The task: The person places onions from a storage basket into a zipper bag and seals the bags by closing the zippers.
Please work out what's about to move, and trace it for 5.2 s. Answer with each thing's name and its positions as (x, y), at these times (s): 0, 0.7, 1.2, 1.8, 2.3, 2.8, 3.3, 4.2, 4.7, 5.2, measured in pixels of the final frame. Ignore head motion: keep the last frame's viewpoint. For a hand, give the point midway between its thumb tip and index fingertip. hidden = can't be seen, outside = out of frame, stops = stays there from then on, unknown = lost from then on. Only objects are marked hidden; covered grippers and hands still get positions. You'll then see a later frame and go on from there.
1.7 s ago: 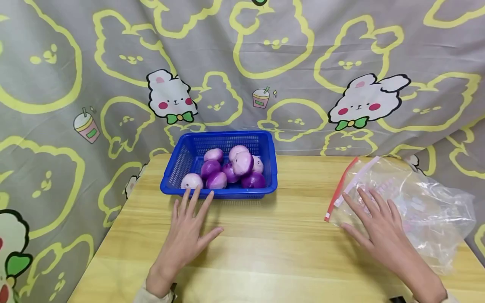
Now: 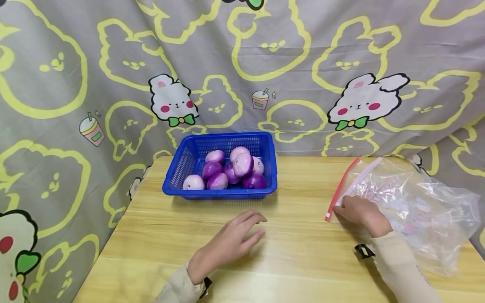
clear zipper bag with pale pink zipper: (413, 206) (398, 201) (375, 199) (349, 211) (340, 205) (323, 203) (316, 205) (309, 180) (300, 179) (302, 176)
left hand: (267, 228) (293, 232) (304, 215) (305, 214) (304, 214) (295, 208) (289, 201) (279, 185) (270, 181) (273, 187)
right hand: (343, 212) (343, 211) (325, 219) (303, 244) (292, 206) (293, 189) (308, 192) (328, 195) (333, 191) (326, 177)

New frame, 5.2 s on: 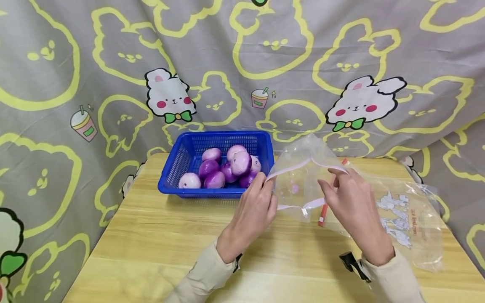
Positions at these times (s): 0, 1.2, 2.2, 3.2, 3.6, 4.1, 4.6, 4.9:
clear zipper bag with pale pink zipper: (305, 177) (316, 216) (311, 212) (314, 212) (314, 211) (312, 209) stops
peeled purple and white onion: (240, 163) (240, 163) (240, 163) (243, 162) (245, 163) (245, 164) (248, 159) (256, 159)
left hand: (274, 187) (279, 199) (274, 197) (246, 162) (247, 164) (247, 165) (250, 160) (257, 161)
right hand: (327, 178) (332, 192) (314, 198) (320, 194) (318, 194) (316, 194) (317, 190) (316, 190)

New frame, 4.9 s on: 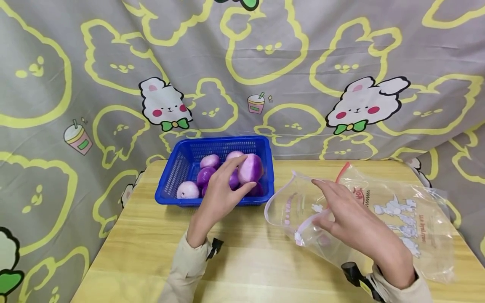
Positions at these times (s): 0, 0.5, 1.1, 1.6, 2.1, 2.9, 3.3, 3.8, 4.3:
clear zipper bag with pale pink zipper: (309, 219) (308, 219) (312, 214) (307, 210) stops
peeled purple and white onion: (250, 169) (274, 189) (274, 195) (310, 204) stops
left hand: (252, 171) (273, 192) (275, 198) (272, 196) (268, 192) (242, 182) (235, 179) (228, 179) (224, 180)

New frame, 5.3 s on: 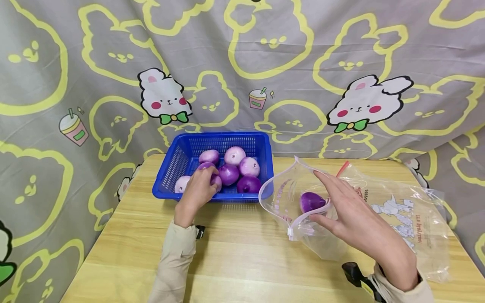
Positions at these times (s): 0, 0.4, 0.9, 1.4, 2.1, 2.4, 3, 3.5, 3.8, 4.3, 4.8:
peeled light purple onion: (215, 182) (216, 180) (216, 179) (217, 178) (219, 177) (220, 176) (227, 176) (238, 180) (247, 184) (259, 189) (270, 196)
left hand: (217, 178) (217, 176) (216, 175) (217, 174) (221, 173) (222, 173) (228, 173) (242, 179) (250, 184) (263, 191) (274, 199)

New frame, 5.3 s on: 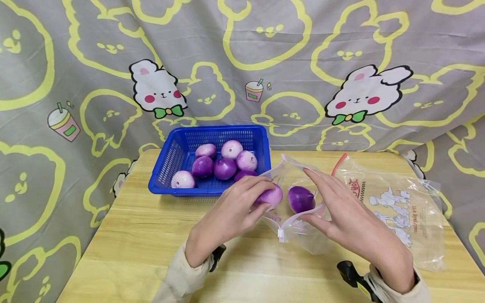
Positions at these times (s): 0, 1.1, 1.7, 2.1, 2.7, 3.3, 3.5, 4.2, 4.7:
clear zipper bag with pale pink zipper: (299, 206) (298, 195) (297, 198) (298, 204) (299, 197) stops
peeled light purple onion: (269, 196) (317, 222) stops
left hand: (274, 197) (282, 213) (287, 227) (285, 221) (286, 214) (251, 172) (242, 165) (242, 159) (246, 169)
right hand: (303, 193) (312, 183) (310, 186) (315, 182) (319, 178) (319, 178) (321, 178) (322, 177) (317, 175)

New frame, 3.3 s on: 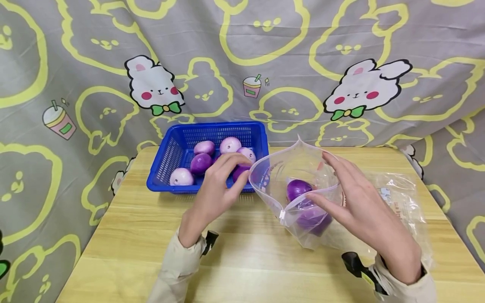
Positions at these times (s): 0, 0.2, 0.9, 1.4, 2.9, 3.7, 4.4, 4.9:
left hand: (249, 169) (240, 162) (240, 156) (245, 166) (248, 176) (248, 173) (245, 167) (243, 164)

